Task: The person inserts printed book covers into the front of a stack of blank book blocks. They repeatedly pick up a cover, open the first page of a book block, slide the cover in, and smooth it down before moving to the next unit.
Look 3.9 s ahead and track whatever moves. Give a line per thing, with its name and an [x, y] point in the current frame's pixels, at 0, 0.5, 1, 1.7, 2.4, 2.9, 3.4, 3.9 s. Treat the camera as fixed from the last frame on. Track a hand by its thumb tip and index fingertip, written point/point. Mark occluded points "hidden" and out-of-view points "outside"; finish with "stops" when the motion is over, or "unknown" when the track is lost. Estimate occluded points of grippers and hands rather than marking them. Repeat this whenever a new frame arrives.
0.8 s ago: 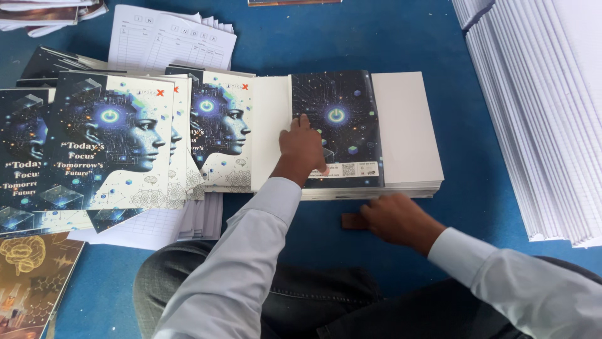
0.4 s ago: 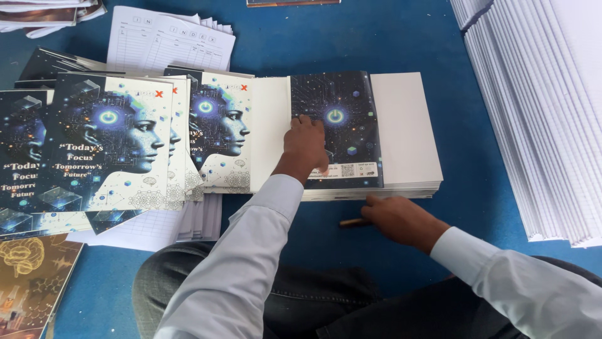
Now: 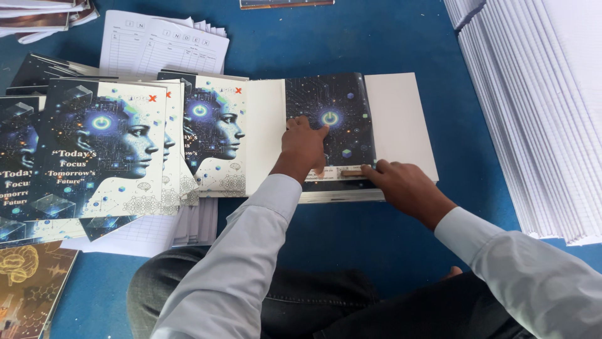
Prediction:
brown wooden creasing tool: [357, 172] [359, 109] [356, 74] [359, 136] [365, 179] [368, 204] [379, 213] [379, 213]
printed book cover with robot face: [329, 130] [331, 132] [329, 133] [332, 133] [333, 135] [334, 135] [332, 134] [328, 96]
left hand: [318, 176]/[326, 127] [317, 177]/[326, 126] [317, 176]/[326, 127] [319, 176]/[327, 128] [319, 175]/[328, 130] [320, 176]/[328, 129] [325, 165]/[327, 147] [352, 120]/[334, 102]
right hand: [381, 180]/[365, 164] [378, 119]/[369, 108] [368, 83]/[367, 82] [377, 142]/[365, 136] [387, 182]/[371, 174] [384, 199]/[374, 197] [370, 168]/[373, 152] [372, 154]/[356, 138]

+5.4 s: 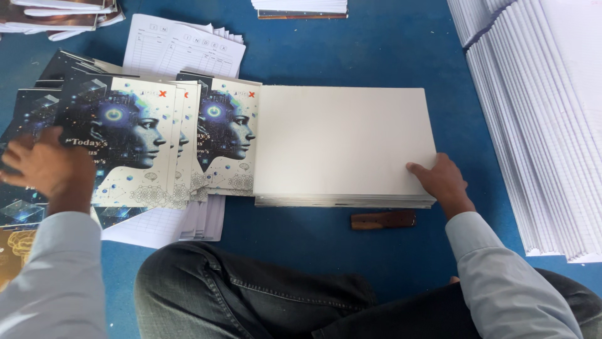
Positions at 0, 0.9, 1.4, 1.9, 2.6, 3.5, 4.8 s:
printed book cover with white inside: [344, 140] [351, 129] [380, 128] [372, 121] [335, 122] [329, 128] [336, 130]
left hand: [71, 160]/[64, 136] [254, 134]/[247, 130] [289, 149]/[282, 134] [295, 151]/[289, 135] [307, 146]/[299, 151] [298, 149]/[292, 145] [323, 158]/[320, 148]
right hand: [408, 167]/[434, 161] [444, 143]/[439, 139] [470, 107]/[451, 115] [373, 136]/[383, 110] [335, 152]/[337, 134] [343, 144]/[357, 114] [344, 146]/[359, 121]

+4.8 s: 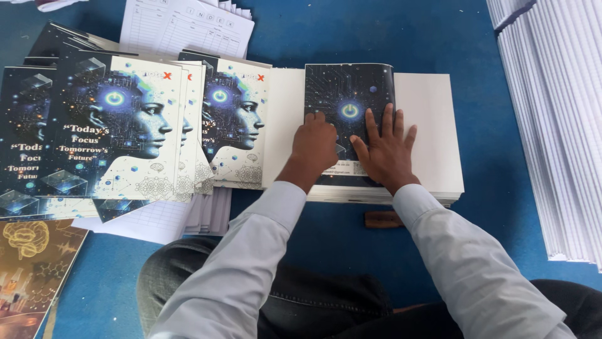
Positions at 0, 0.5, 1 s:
left hand: [330, 151]/[327, 140] [340, 175]/[341, 131] [338, 174]/[339, 130]
right hand: [353, 139]/[370, 112] [388, 166]/[393, 168] [396, 217]/[393, 212]

